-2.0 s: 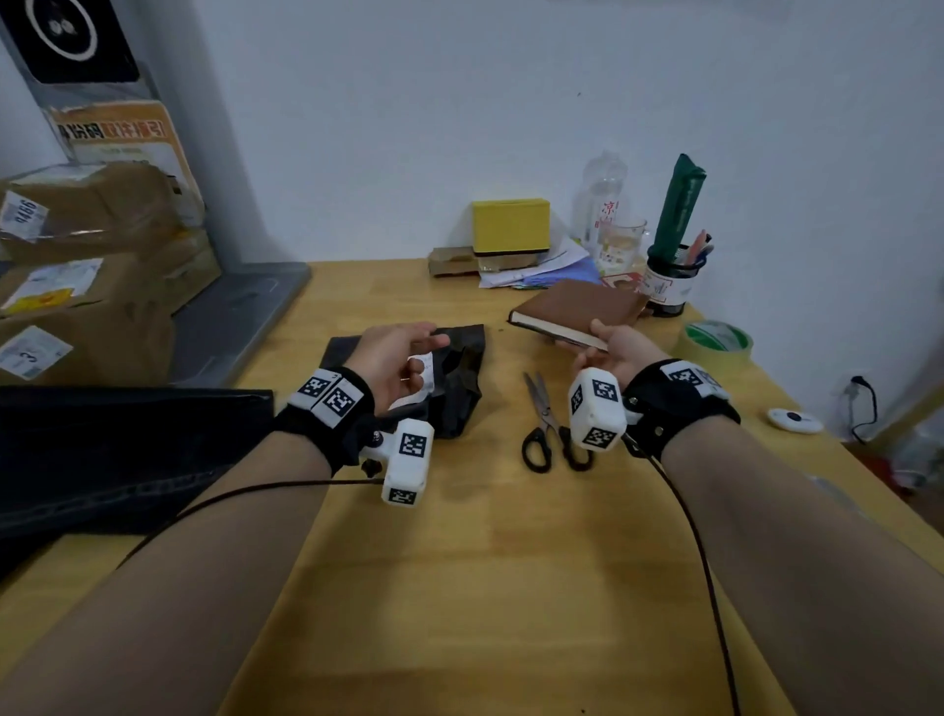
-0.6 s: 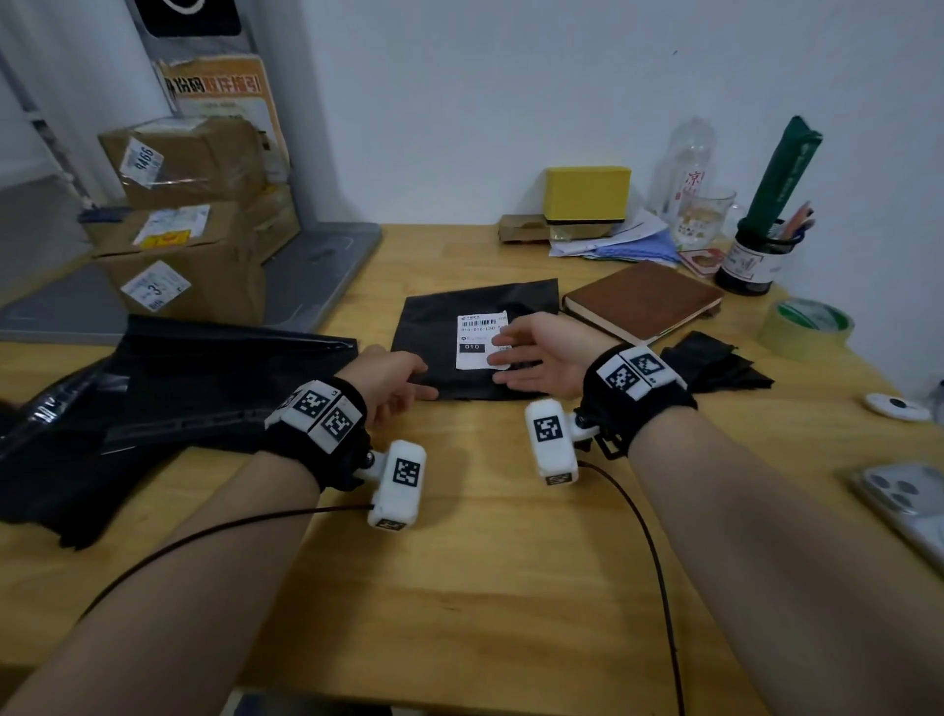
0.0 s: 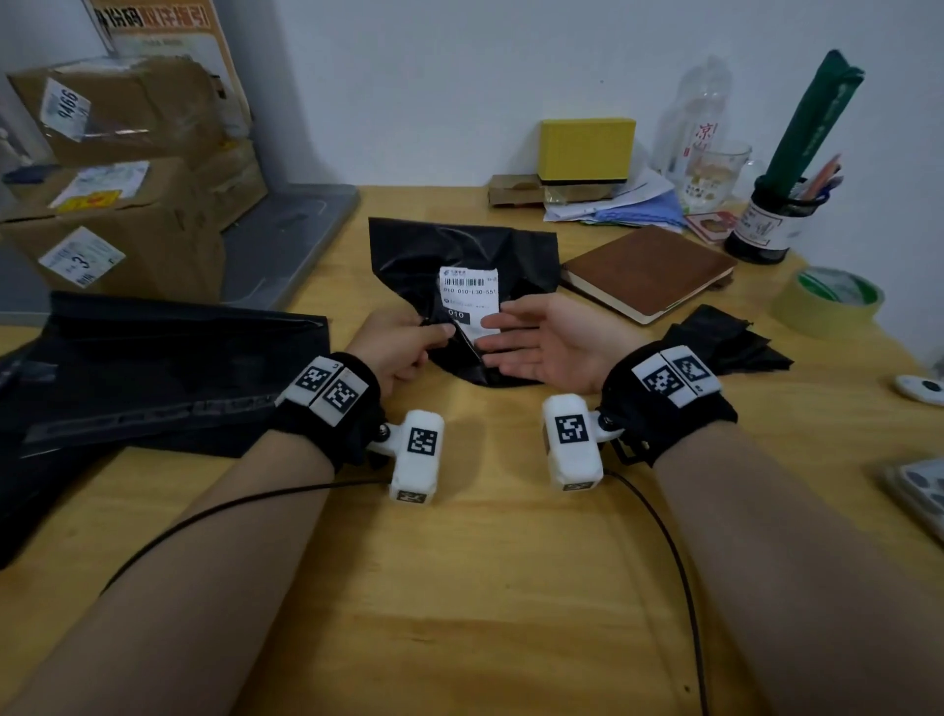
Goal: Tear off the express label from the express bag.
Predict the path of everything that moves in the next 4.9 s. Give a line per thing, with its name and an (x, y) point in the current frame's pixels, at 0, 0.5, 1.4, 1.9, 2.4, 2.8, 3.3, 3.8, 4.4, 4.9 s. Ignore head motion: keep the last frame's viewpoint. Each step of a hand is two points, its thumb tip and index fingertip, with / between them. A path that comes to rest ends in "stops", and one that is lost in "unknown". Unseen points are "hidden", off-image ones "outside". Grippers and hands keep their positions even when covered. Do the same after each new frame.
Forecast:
crumpled black express bag: (463, 288) (474, 238) (503, 240) (513, 232) (512, 231) (507, 234) (507, 235) (504, 235) stops
white express label: (469, 301) (477, 265) (500, 257) (508, 256) (508, 255) (504, 257) (504, 257) (501, 264) stops
left hand: (450, 328)/(444, 333) (446, 302)/(443, 307) (457, 303)/(452, 290) (461, 308)/(460, 295) (463, 306)/(462, 296) (464, 306)/(459, 295) (461, 308)/(458, 296) (449, 307)/(449, 292) (442, 306)/(443, 288) (435, 304)/(437, 286)
right hand: (501, 311)/(483, 327) (486, 305)/(480, 311) (475, 309)/(476, 311) (473, 307)/(472, 304) (469, 305)/(470, 305) (470, 308)/(468, 307) (479, 303)/(476, 306) (483, 300)/(479, 307) (488, 295)/(485, 301) (492, 291)/(489, 297)

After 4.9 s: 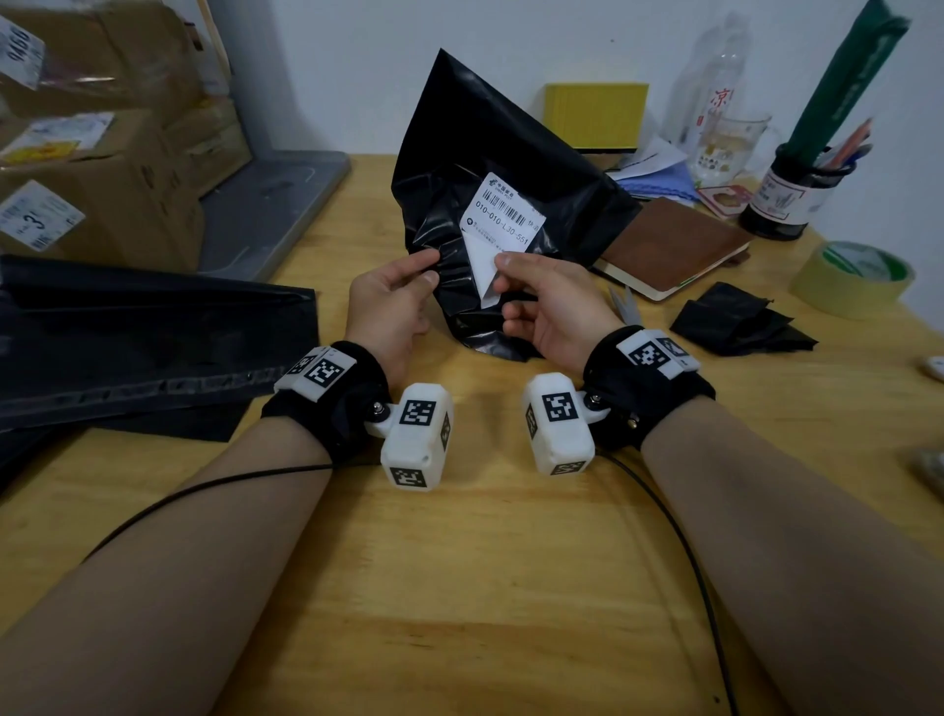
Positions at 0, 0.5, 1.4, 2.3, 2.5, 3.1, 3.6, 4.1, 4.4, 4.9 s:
left hand: (432, 275)/(435, 254) (432, 275)/(434, 253) (434, 274)/(434, 251) (432, 275)/(432, 250) (429, 274)/(429, 249) (423, 274)/(423, 247) (420, 273)/(421, 247) (419, 273)/(420, 250) (418, 274)/(420, 251) (422, 263)/(409, 236)
right hand: (495, 260)/(492, 267) (502, 258)/(499, 263) (516, 255)/(513, 259) (535, 264)/(529, 263) (537, 260)/(532, 260) (550, 253)/(543, 250) (541, 245)/(528, 254) (544, 248)/(533, 256) (527, 264)/(519, 265) (537, 255)/(534, 254)

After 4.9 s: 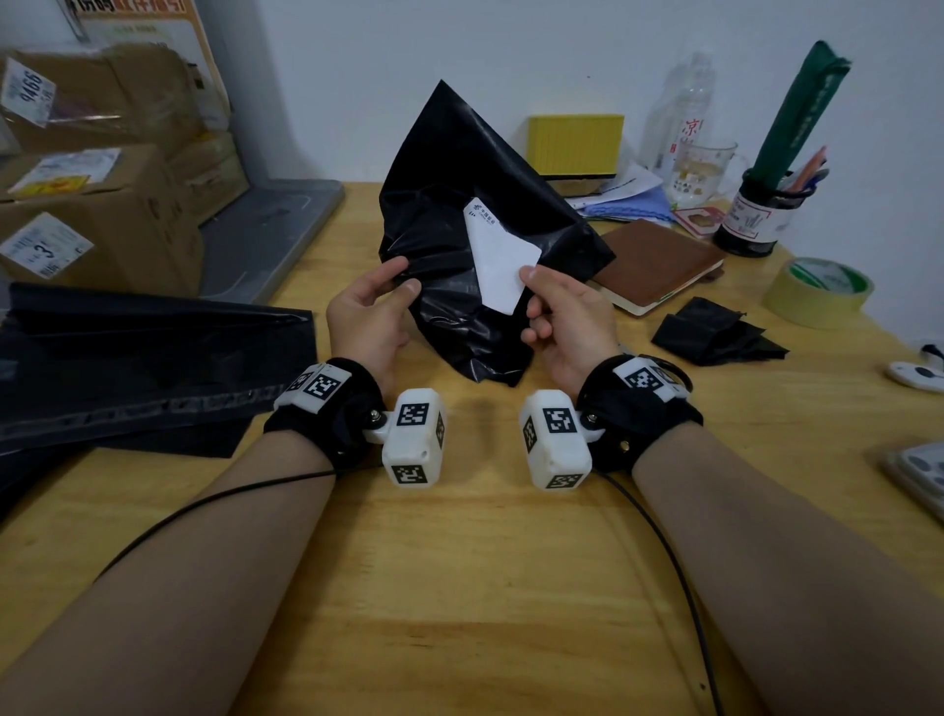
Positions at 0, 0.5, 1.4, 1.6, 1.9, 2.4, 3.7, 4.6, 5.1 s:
crumpled black express bag: (481, 229) (481, 227) (476, 234) (476, 234) (473, 237) (465, 241) (455, 256) (453, 260) (454, 265)
white express label: (499, 257) (505, 257) (513, 259) (517, 259) (522, 259) (527, 260) (546, 266) (566, 254) (594, 245)
left hand: (415, 284)/(403, 259) (414, 287)/(403, 264) (402, 294)/(393, 270) (401, 296)/(395, 271) (400, 296)/(392, 271) (395, 295)/(388, 270) (385, 298)/(377, 269) (379, 300)/(368, 273) (374, 302)/(362, 276)
right hand: (523, 275)/(521, 274) (535, 271)/(532, 269) (552, 270)/(548, 264) (557, 270)/(554, 264) (564, 267)/(559, 264) (574, 265)/(565, 265) (600, 267)/(593, 262) (617, 269)/(612, 264) (635, 279)/(630, 271)

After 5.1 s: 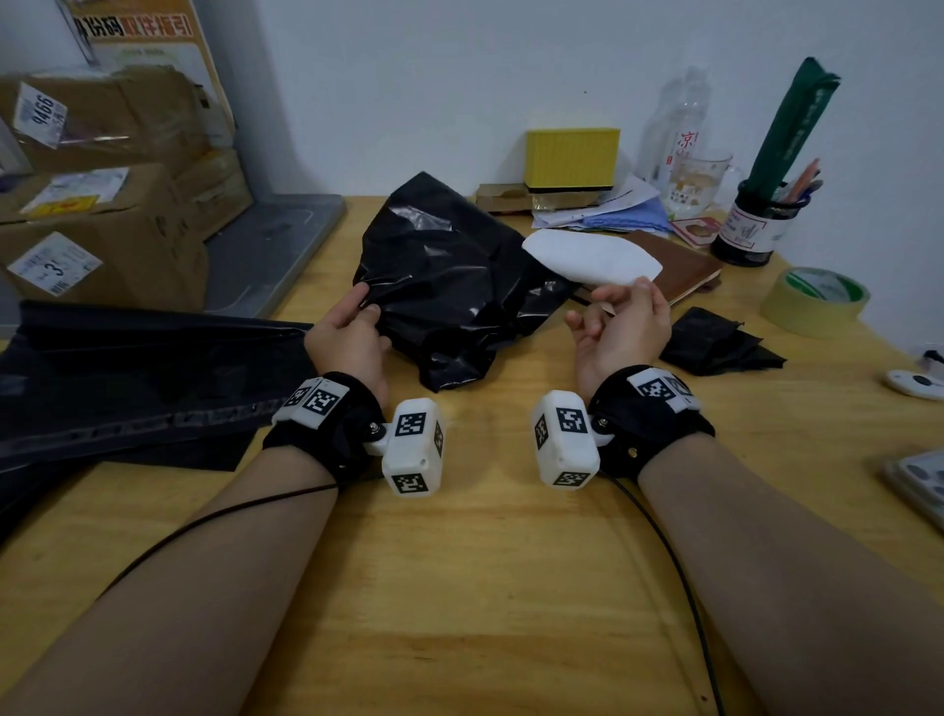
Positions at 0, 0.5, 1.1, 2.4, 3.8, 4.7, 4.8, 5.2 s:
crumpled black express bag: (454, 278) (432, 269) stops
white express label: (592, 257) (550, 244) (527, 330) (543, 625) (538, 628) (538, 645) stops
left hand: (376, 315)/(364, 290) (417, 292)/(421, 290) (517, 295)/(522, 321) (507, 586)/(477, 577) (505, 604)/(471, 605) (517, 522)/(519, 540) (504, 501)/(508, 515) (503, 549)/(524, 603)
right hand: (633, 290)/(628, 283) (598, 265)/(596, 261) (558, 376)/(562, 368) outside outside (571, 499)/(540, 513) (580, 489)/(550, 485) (569, 581)/(550, 624)

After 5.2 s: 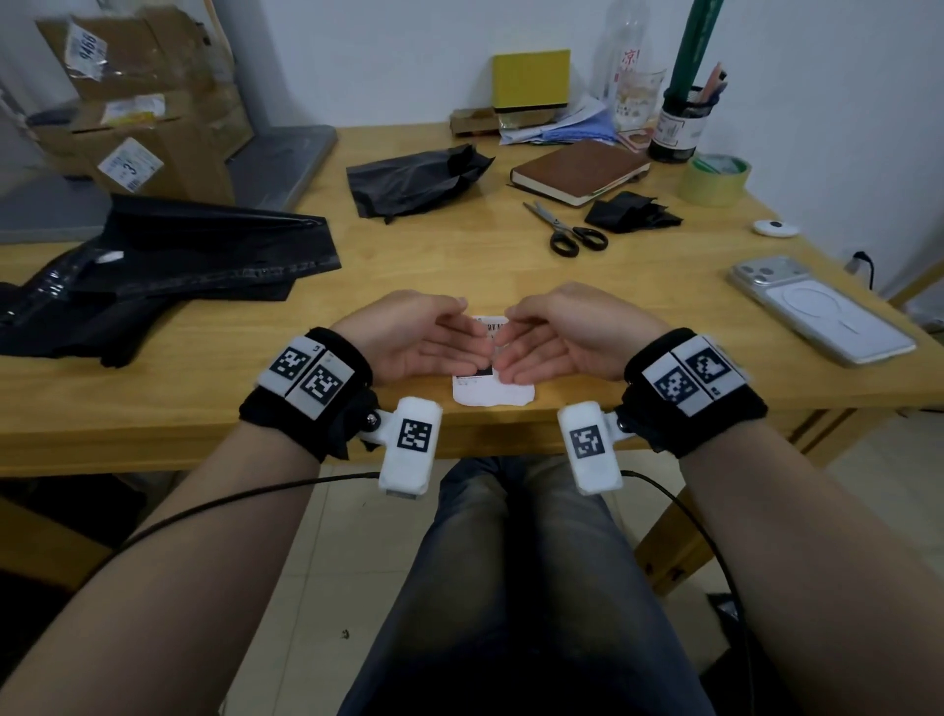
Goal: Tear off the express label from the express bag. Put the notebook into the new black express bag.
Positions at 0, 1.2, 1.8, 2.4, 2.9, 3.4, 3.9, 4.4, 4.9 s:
crumpled black express bag: (417, 180) (417, 180) (447, 155) (639, 136) (644, 120) (630, 75) stops
new black express bag: (218, 244) (218, 244) (218, 244) (218, 244) (218, 244) (218, 244) (307, 215) (422, 176) (454, 196)
new black express bag: (257, 291) (257, 291) (257, 291) (257, 291) (257, 291) (257, 291) (378, 248) (431, 226) (450, 230)
left hand: (467, 304)/(482, 337) (401, 163)/(408, 165) (418, 162)/(422, 152) (519, 139)/(519, 114) (488, 145)/(496, 127) (355, 240)/(333, 256) (394, 199)/(396, 206) (458, 170)/(462, 147) (464, 180)/(469, 177)
right hand: (506, 313)/(498, 345) (473, 160)/(470, 173) (480, 124)/(482, 135) (703, 122)/(695, 117) (640, 118)/(649, 103) (461, 156)/(451, 158) (467, 169)/(456, 171) (463, 176)/(463, 191) (469, 149)/(484, 162)

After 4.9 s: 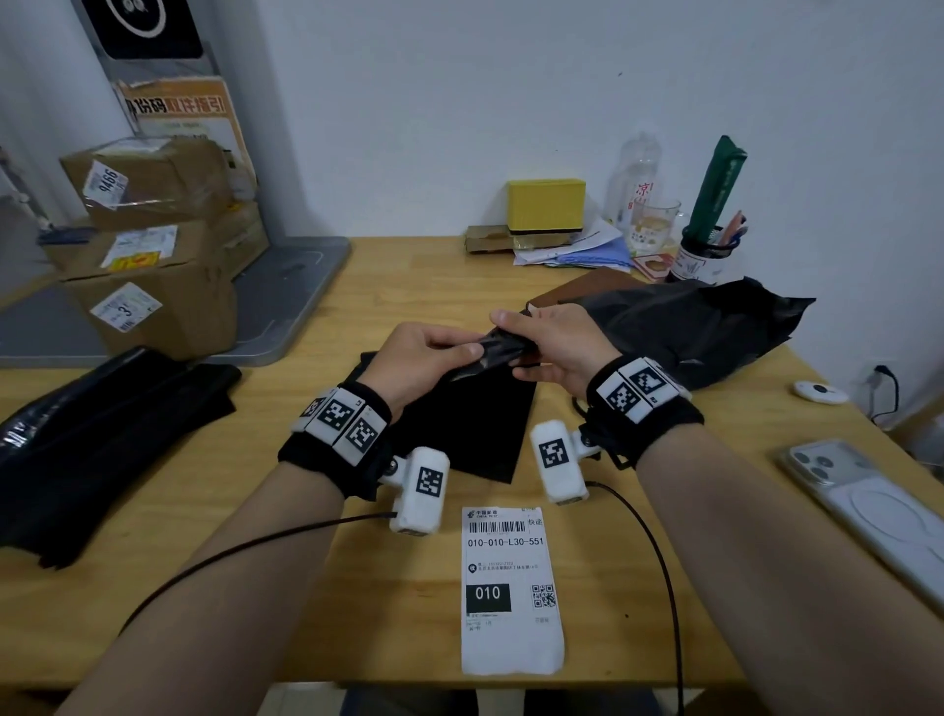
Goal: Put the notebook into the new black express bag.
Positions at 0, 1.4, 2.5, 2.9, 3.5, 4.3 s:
new black express bag: (469, 363) (510, 304) (596, 259) (558, 277) (527, 284) (457, 309)
new black express bag: (465, 421) (483, 390) (374, 268) (218, 276) (87, 455) (87, 455)
left hand: (481, 347)/(486, 340) (435, 309)/(436, 292) (353, 326)/(350, 330) (274, 345)/(296, 340) (326, 345)/(334, 355) (387, 289)/(381, 291)
right hand: (488, 314)/(503, 320) (576, 254)/(566, 249) (626, 249)/(624, 235) (588, 258)/(587, 246) (552, 250)/(550, 240) (528, 286)/(536, 291)

